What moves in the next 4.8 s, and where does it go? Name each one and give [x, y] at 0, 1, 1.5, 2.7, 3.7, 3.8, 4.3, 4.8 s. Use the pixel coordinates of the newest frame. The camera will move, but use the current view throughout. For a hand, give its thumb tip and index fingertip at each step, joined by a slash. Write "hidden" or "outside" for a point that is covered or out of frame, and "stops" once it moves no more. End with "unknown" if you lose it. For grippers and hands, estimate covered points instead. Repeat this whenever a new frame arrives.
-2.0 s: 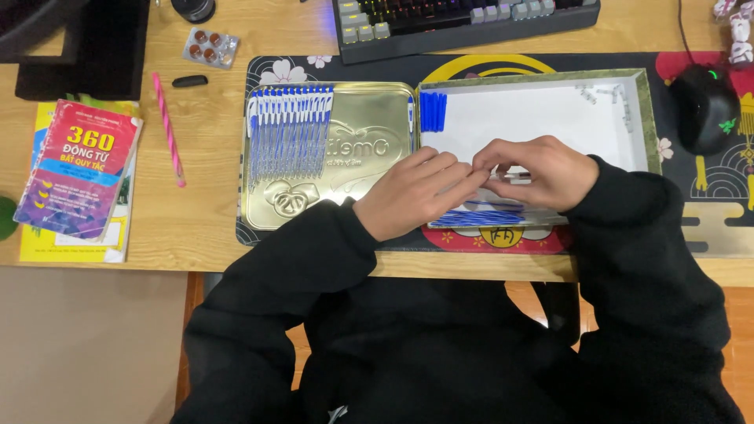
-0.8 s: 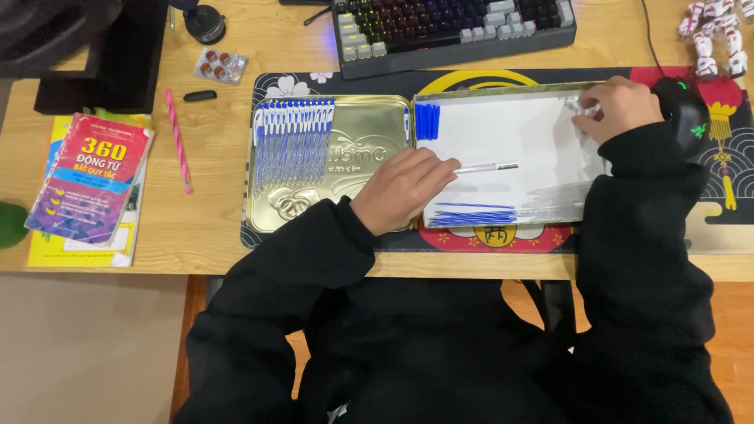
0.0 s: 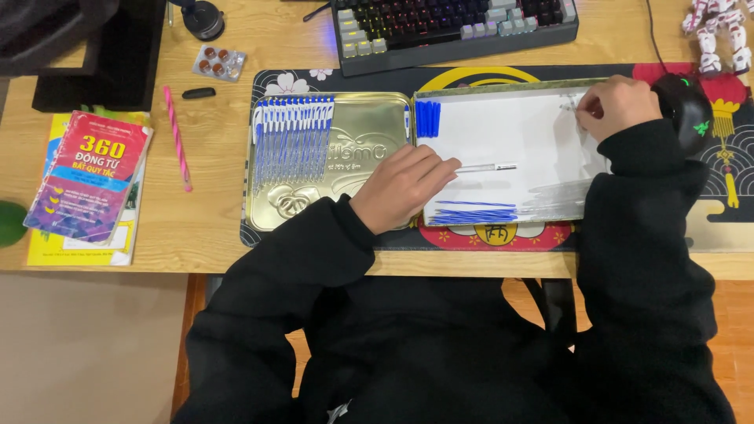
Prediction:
clear pen barrel with white clip: [471, 168] [470, 163] [464, 145] [457, 148] [429, 117] [432, 118] [442, 132] [442, 131]
thin blue ink refill: hidden hidden hidden hidden [480, 187] [483, 173] [518, 120] [561, 107]
small metal spring: hidden [574, 109] [511, 123] hidden hidden hidden hidden hidden
left hand: [451, 176]/[455, 168] [450, 174]/[453, 163] [442, 162]/[443, 148] [437, 162]/[445, 148] [418, 137]/[421, 123] [420, 139]/[423, 125] [428, 148]/[429, 131] [427, 148]/[428, 131]
right hand: [579, 109]/[586, 111] [566, 115]/[576, 107] [513, 126]/[515, 114] [497, 149]/[477, 111] [478, 191]/[482, 184] [482, 181]/[485, 172] [528, 129]/[516, 129] [557, 100]/[551, 106]

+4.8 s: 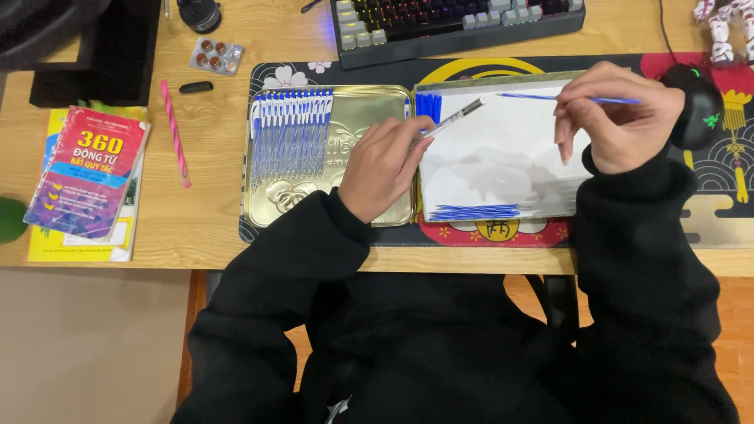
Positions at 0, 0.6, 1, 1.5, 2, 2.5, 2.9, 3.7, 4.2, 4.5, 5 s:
thin blue ink refill: [568, 99] [557, 108] [441, 124] hidden hidden hidden hidden hidden hidden hidden hidden
blue plastic pen plunger: hidden hidden hidden [448, 108] [449, 107] [453, 106] [476, 130] [488, 116] [513, 100] [510, 101] [503, 110]
right hand: [563, 92]/[557, 98] [549, 97]/[541, 110] [477, 147]/[471, 109] [454, 183]/[441, 137] [456, 177]/[445, 135] [455, 167]/[453, 134] [474, 144]/[482, 124] [503, 110]/[499, 105] [535, 90]/[528, 82] [533, 91]/[526, 85] [517, 103]/[510, 98]

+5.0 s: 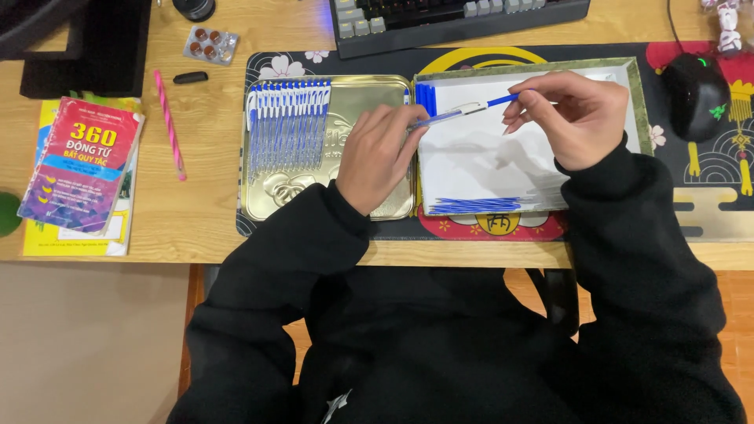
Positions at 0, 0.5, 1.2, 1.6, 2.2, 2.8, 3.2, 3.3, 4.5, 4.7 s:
clear pen barrel with white clip: [444, 117] [448, 127] [445, 138] [445, 136] [455, 138] [431, 119] [361, 114] [359, 119] [335, 120] [340, 118]
blue plastic pen plunger: [505, 100] [491, 120] [493, 138] [498, 133] [505, 124] [458, 72] hidden hidden hidden hidden
left hand: [425, 131]/[423, 117] [429, 137]/[437, 123] [430, 143]/[439, 129] [431, 143]/[440, 130] [439, 151]/[448, 132] [425, 140]/[431, 116] [365, 127]/[355, 113] [363, 134]/[350, 115] [335, 131]/[333, 122] [338, 128]/[335, 113]
right hand: [519, 93]/[513, 88] [500, 114]/[477, 110] [498, 134]/[468, 129] [490, 133]/[472, 125] [478, 139]/[465, 131] [479, 120]/[464, 121] [477, 122]/[460, 122] [477, 124]/[460, 124] [467, 143]/[457, 152] [466, 143]/[455, 152]

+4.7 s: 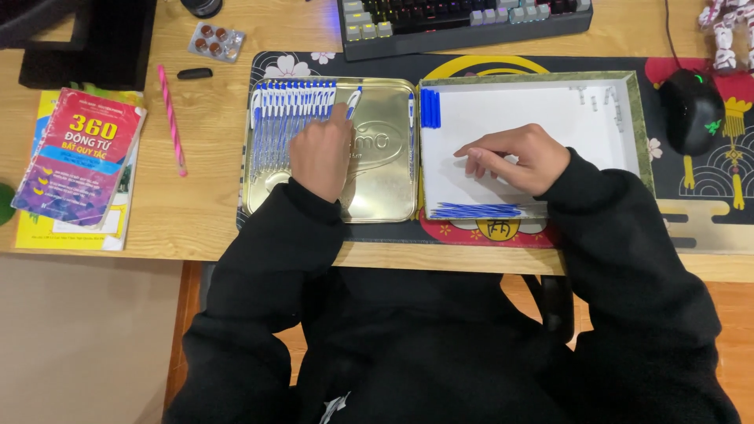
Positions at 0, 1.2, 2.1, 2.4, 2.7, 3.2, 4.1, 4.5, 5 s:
left hand: [344, 129]/[341, 114] [333, 127]/[328, 105] [338, 110]/[339, 106] [335, 114]/[337, 109] [338, 111]/[336, 102] [343, 116]/[340, 103] [350, 122]/[342, 97] [351, 121]/[343, 93] [381, 125]/[377, 101]
right hand: [473, 149]/[461, 158] [472, 158]/[457, 155] [472, 166]/[455, 160] [473, 166]/[456, 160] [472, 163]/[459, 160] [469, 158]/[459, 159] [470, 157]/[460, 159] [474, 155]/[463, 154] [566, 172]/[551, 149]

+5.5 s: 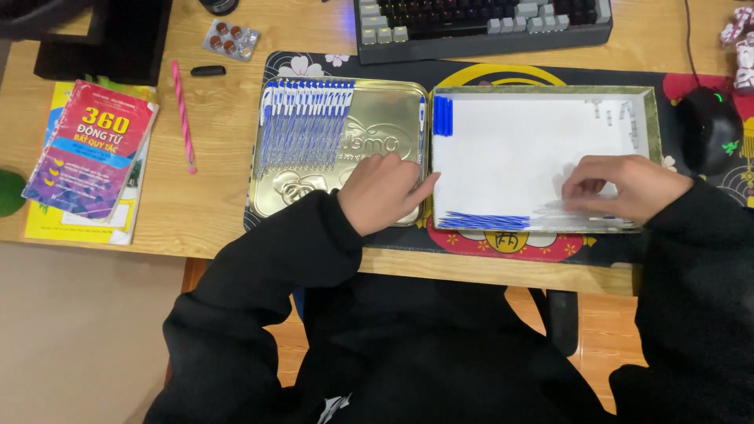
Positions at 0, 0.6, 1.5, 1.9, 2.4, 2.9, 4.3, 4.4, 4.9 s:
clear pen barrel with white clip: [577, 210] [488, 164] [499, 170] [498, 170] [494, 171] [497, 163] [495, 131] stops
left hand: [436, 177]/[398, 195] [477, 170]/[483, 142] [459, 172]/[462, 167] [460, 173]/[464, 167] [459, 173]/[461, 168] [460, 169]/[462, 162] [461, 153]/[465, 140] stops
right hand: [575, 213]/[566, 198] [493, 173]/[489, 161] [603, 111]/[619, 103] [609, 120]/[624, 111] [603, 122]/[621, 128] [586, 119]/[582, 108] [516, 189]/[502, 148] [496, 203]/[488, 182] [473, 226]/[473, 220]

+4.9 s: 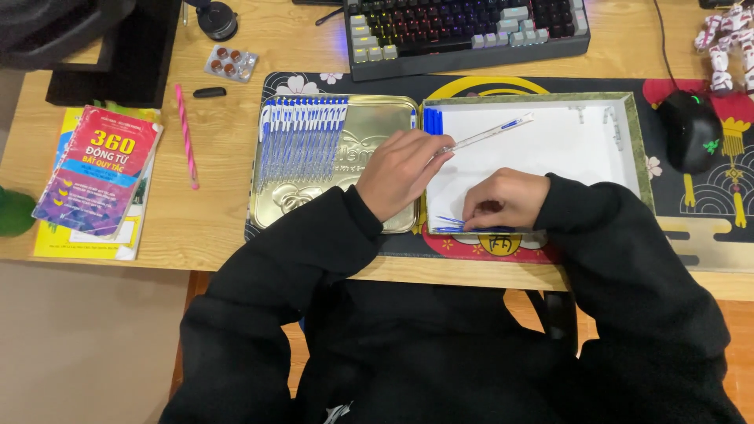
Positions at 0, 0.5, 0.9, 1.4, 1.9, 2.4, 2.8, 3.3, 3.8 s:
clear pen barrel with white clip: [482, 135] [482, 135] [482, 134] [486, 133] [486, 131] [487, 136] [467, 119] [470, 121] [473, 122]
thin blue ink refill: [474, 221] [484, 215] [552, 192] [629, 110] [618, 96] [598, 100] [465, 120] hidden hidden
right hand: [467, 229]/[466, 223] [475, 217]/[463, 212] [554, 193]/[535, 197] [611, 112]/[593, 116] [595, 94]/[578, 108] [578, 98]/[566, 113] [479, 166]/[472, 128] [455, 204]/[442, 147] [456, 201]/[446, 145]

